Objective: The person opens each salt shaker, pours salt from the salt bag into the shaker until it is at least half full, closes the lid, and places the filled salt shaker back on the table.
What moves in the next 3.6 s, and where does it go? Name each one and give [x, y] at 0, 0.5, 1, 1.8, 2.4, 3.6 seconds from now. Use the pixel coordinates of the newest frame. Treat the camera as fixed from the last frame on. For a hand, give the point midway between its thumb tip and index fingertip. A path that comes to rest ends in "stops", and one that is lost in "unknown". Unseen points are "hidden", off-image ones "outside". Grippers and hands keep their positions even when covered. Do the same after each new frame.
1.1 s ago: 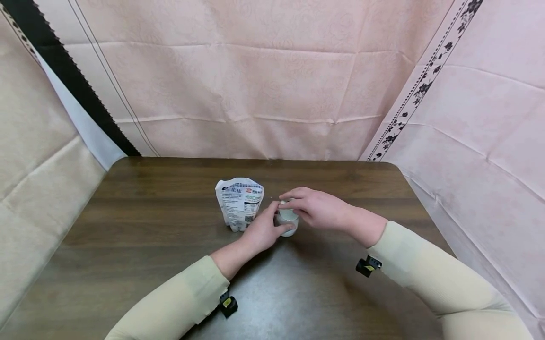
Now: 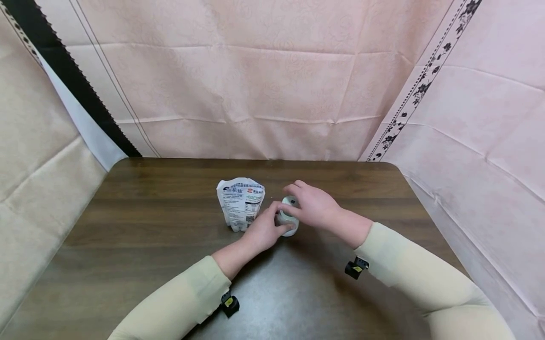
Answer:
right hand: [279, 202] [290, 209] [288, 210] [283, 208] [283, 205] [285, 209]

